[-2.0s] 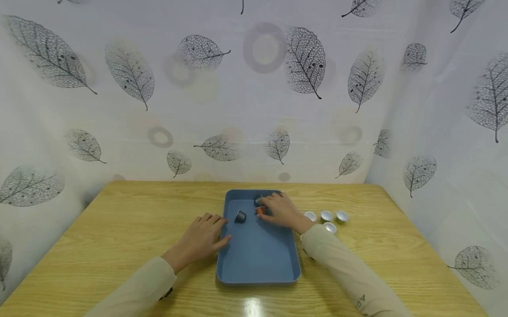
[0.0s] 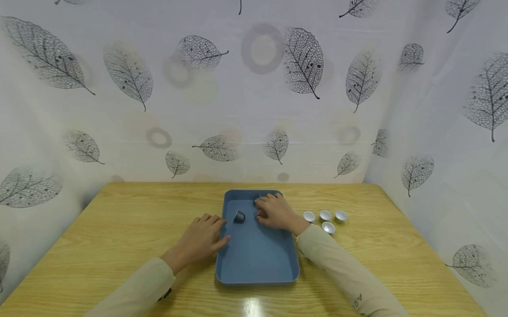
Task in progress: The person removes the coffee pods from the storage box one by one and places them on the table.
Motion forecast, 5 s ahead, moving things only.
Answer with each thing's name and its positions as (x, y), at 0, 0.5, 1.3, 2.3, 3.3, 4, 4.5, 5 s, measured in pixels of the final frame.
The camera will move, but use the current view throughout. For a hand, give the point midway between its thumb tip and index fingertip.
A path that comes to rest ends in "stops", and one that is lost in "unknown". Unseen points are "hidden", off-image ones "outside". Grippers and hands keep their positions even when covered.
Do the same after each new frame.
orange coffee pod: (260, 213) (262, 211) (276, 208) (305, 210) (331, 213) (342, 218) (342, 223) (343, 227)
right hand: (255, 213) (258, 210) (274, 208) (302, 211) (328, 214) (339, 220) (340, 224) (341, 228)

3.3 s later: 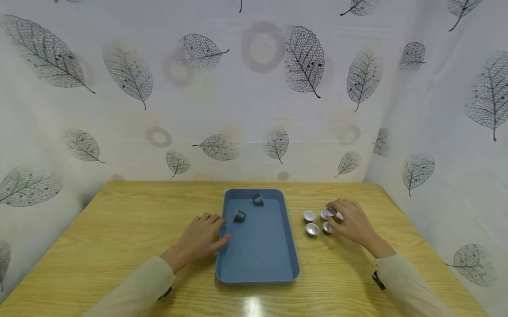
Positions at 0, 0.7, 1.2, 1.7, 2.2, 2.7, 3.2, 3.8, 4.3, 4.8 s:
orange coffee pod: (332, 212) (343, 217) (343, 223) (344, 226) stops
right hand: (328, 214) (339, 219) (341, 223) (342, 227) (342, 229) (343, 228) (342, 228) (335, 220) (316, 216) (295, 214)

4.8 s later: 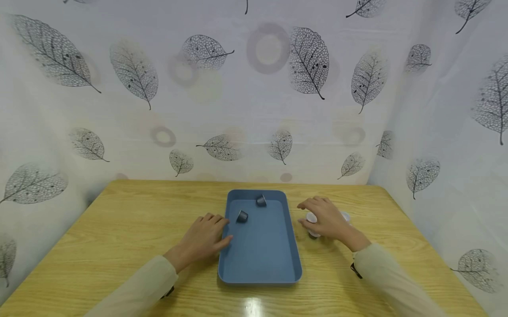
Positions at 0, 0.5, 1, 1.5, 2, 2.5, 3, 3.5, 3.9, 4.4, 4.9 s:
right hand: (298, 215) (276, 215) (261, 211) (249, 210) (242, 212) (241, 216) stops

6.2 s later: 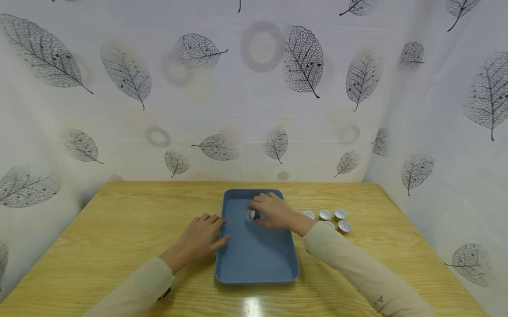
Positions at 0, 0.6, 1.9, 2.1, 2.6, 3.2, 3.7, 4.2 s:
black coffee pod: (254, 214) (267, 217) (302, 224) (306, 228) (311, 237) (315, 242) (316, 245) (316, 246)
right hand: (251, 216) (266, 218) (300, 226) (304, 230) (309, 239) (312, 244) (314, 246) (313, 248)

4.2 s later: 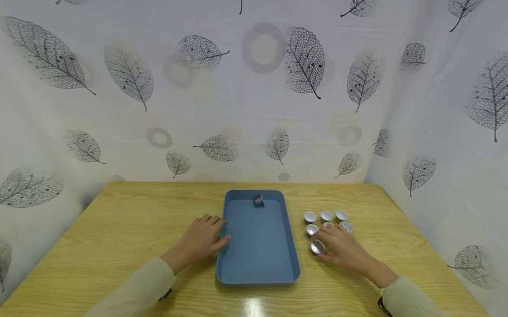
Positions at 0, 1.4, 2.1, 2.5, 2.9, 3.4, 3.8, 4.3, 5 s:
right hand: (315, 249) (311, 237) (293, 221) (284, 213) (276, 204) (266, 200) (262, 200) stops

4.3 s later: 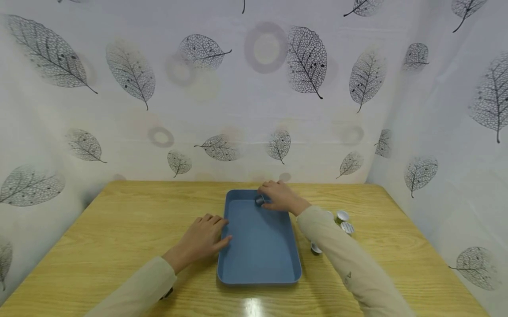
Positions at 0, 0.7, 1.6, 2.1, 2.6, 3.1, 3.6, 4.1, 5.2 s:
black coffee pod: (260, 201) (260, 201) (260, 201) (260, 202) (260, 201) (263, 200) (265, 200) (272, 201) (299, 215)
right hand: (260, 200) (260, 201) (261, 203) (261, 203) (261, 204) (262, 202) (263, 202) (268, 204) (296, 216)

